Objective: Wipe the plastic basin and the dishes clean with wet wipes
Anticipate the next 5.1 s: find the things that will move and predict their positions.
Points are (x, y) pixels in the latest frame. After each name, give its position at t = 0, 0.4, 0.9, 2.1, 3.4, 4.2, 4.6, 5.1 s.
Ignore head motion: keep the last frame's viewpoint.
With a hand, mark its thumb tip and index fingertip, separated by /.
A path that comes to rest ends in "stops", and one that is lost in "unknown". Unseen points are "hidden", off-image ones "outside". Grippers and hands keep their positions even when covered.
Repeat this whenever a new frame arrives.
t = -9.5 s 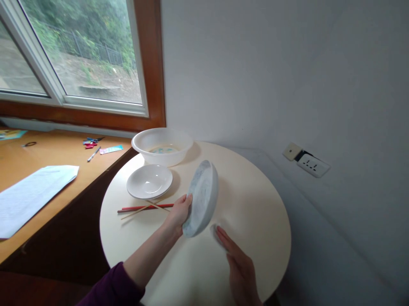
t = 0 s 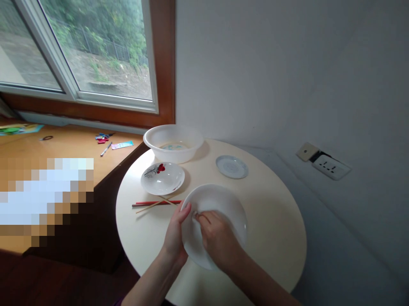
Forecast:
white ceramic bowl: (214, 226) (217, 226) (221, 231) (219, 236) (215, 231) (214, 233) (213, 233) (213, 237)
white wet wipe: (197, 215) (213, 208) (216, 209) (200, 219) (224, 209) (210, 203) (210, 205) (211, 193)
left hand: (193, 202)/(196, 195) (200, 205)/(202, 198) (203, 207)/(205, 198) (198, 207)/(203, 203) (194, 202)/(199, 200) (196, 238)/(201, 208) (196, 241)/(198, 204) (197, 244)/(199, 205)
right hand: (206, 218)/(194, 216) (211, 218)/(201, 212) (214, 216)/(207, 217) (202, 221)/(195, 223) (215, 205)/(213, 206) (206, 203)/(202, 206) (205, 203)/(201, 207) (216, 199)/(206, 193)

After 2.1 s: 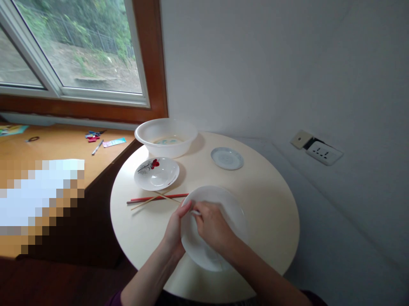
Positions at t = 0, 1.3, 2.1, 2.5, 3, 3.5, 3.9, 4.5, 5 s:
white ceramic bowl: (215, 228) (210, 222) (210, 225) (208, 225) (208, 229) (210, 227) (205, 224) (196, 216) (192, 206)
white wet wipe: (196, 212) (219, 201) (205, 196) (205, 198) (206, 186) (199, 191) (234, 194) (221, 192) (194, 245)
left hand: (193, 201)/(198, 197) (189, 196)/(194, 193) (191, 231)/(195, 202) (191, 234)/(193, 197) (192, 237)/(194, 198) (195, 235)/(197, 198) (187, 235)/(187, 197) (180, 198)/(177, 186) (174, 196)/(170, 184)
right hand: (198, 214)/(191, 217) (210, 197)/(208, 198) (201, 196)/(197, 199) (199, 196)/(196, 201) (210, 192)/(200, 186) (207, 196)/(196, 190) (227, 191)/(224, 190) (228, 201)/(216, 199) (197, 243)/(184, 242)

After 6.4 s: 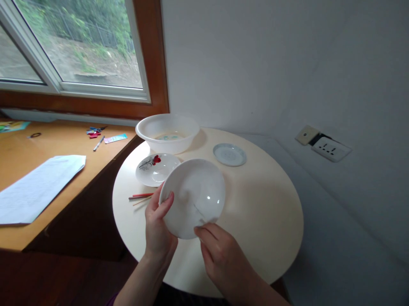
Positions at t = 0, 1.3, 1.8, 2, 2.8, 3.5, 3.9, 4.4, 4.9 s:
white ceramic bowl: (192, 198) (189, 189) (190, 191) (186, 189) (210, 211) (209, 213) (214, 216) (209, 215) (219, 218)
white wet wipe: (199, 229) (190, 226) (192, 234) (193, 229) (184, 235) (188, 246) (187, 230) (240, 207) (239, 215)
left hand: (176, 189)/(171, 177) (169, 183)/(165, 174) (172, 184)/(167, 174) (169, 183)/(164, 175) (185, 190)/(191, 191) (186, 193)/(193, 192) (187, 194)/(195, 194) (186, 194)/(191, 191) (205, 192)/(207, 194)
right hand: (210, 234)/(196, 233) (203, 233)/(188, 228) (198, 232)/(183, 231) (194, 233)/(177, 232) (197, 237)/(182, 248) (195, 237)/(181, 249) (191, 233)/(178, 241) (236, 206)/(234, 205) (234, 214)/(231, 215)

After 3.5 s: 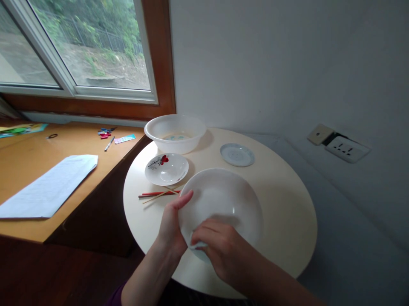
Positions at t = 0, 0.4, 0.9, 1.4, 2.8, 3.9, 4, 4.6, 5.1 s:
white ceramic bowl: (220, 212) (226, 216) (219, 214) (231, 217) (222, 214) stops
white wet wipe: (198, 245) (196, 229) (249, 208) (248, 216) (218, 217) (225, 212) (222, 228) (227, 208) (224, 230)
left hand: (195, 192)/(202, 191) (196, 194)/(204, 194) (194, 194)/(199, 190) (213, 192)/(215, 194) (215, 194)/(218, 188) (219, 194)/(225, 185) stops
right hand: (205, 236)/(192, 247) (201, 232)/(189, 240) (246, 207)/(244, 206) (243, 215)/(240, 216) (218, 219)/(214, 222) (227, 218)/(223, 222) (226, 221)/(222, 225) (225, 220)/(221, 225) (224, 232)/(215, 234)

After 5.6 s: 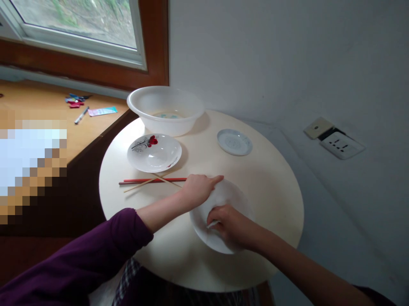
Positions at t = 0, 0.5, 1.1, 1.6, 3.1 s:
white wet wipe: (213, 224) (212, 223) (218, 222) (220, 229) (214, 227)
right hand: (213, 223)/(204, 227) (212, 222)/(205, 227) (217, 227)/(212, 232) (220, 231)/(213, 236) (222, 225)/(220, 237)

